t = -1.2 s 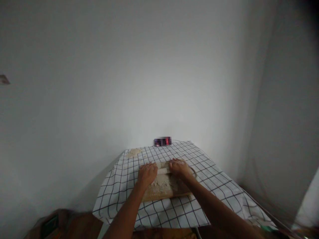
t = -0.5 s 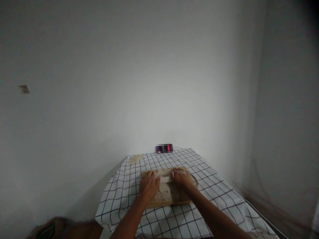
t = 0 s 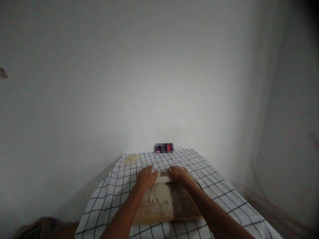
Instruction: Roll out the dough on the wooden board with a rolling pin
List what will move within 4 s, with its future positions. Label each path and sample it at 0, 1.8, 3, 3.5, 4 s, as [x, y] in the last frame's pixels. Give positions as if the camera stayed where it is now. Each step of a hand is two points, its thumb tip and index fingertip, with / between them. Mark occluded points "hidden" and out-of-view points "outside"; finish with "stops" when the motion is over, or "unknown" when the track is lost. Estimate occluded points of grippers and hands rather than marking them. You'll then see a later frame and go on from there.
pale wooden rolling pin: [163, 179] [164, 183] [164, 176] [165, 179] [164, 192]
left hand: [156, 171]/[153, 167] [155, 177]/[156, 174] [157, 162]/[155, 165] unknown
right hand: [171, 173]/[170, 174] [172, 176]/[170, 175] [172, 164]/[173, 167] [174, 172]/[173, 173] [176, 187]/[172, 188]

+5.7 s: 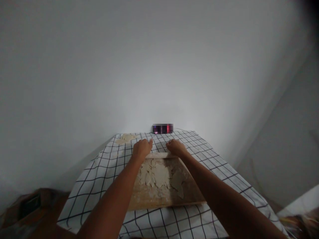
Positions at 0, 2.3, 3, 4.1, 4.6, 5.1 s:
pale wooden rolling pin: [159, 155] [162, 190] [160, 192] [161, 156] [162, 161] [165, 179]
left hand: [152, 140]/[146, 145] [153, 192]/[144, 172] [154, 194]/[143, 174] [154, 141]/[150, 142] [151, 154]/[149, 152] [152, 178]/[149, 166]

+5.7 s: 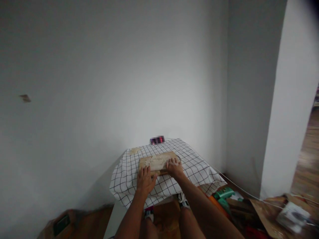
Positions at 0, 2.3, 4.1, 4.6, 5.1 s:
pale wooden rolling pin: [161, 172] [162, 164] [160, 158] [161, 160] [163, 170]
left hand: [155, 174]/[149, 167] [155, 164]/[153, 163] unknown
right hand: [167, 163]/[168, 160] [170, 162]/[169, 163] [165, 150]/[166, 152] [166, 155]/[165, 156] unknown

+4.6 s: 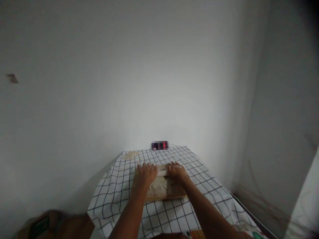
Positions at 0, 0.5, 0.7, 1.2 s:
pale wooden rolling pin: [162, 173] [164, 191] [163, 195] [162, 187]
left hand: [155, 171]/[156, 167] [157, 191]/[155, 179] [157, 200]/[154, 185] [157, 190]/[154, 179]

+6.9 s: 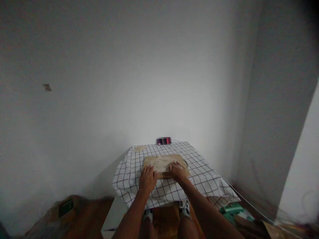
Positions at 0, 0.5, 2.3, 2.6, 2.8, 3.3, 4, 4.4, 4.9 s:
pale wooden rolling pin: [163, 175] [164, 175] [163, 158] [163, 160] [164, 160] [164, 165] [166, 175] [166, 174] [166, 165]
left hand: [155, 171]/[155, 168] [157, 173]/[156, 168] [158, 150]/[155, 153] [157, 154]/[157, 156] [158, 156]/[157, 159] [158, 163]/[157, 165] [159, 176]/[158, 168] [159, 173]/[158, 167] [162, 159]/[161, 157]

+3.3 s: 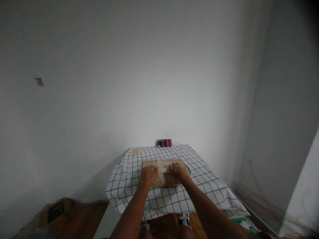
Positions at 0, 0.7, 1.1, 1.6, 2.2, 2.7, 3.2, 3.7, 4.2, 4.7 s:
pale wooden rolling pin: [164, 171] [166, 183] [166, 181] [166, 170] [164, 162] [163, 162] [166, 166] [168, 179] [166, 183] [166, 172]
left hand: [158, 168]/[157, 171] [158, 183]/[157, 174] [159, 180]/[157, 172] [161, 164]/[160, 162] [160, 149]/[158, 154] [158, 153]/[156, 156] [159, 163]/[158, 161] [163, 180]/[160, 170] [164, 192]/[160, 177] [164, 175]/[161, 165]
right hand: [173, 168]/[171, 170] [175, 179]/[173, 180] [174, 174]/[174, 173] [172, 163]/[172, 163] [168, 153]/[170, 155] unknown

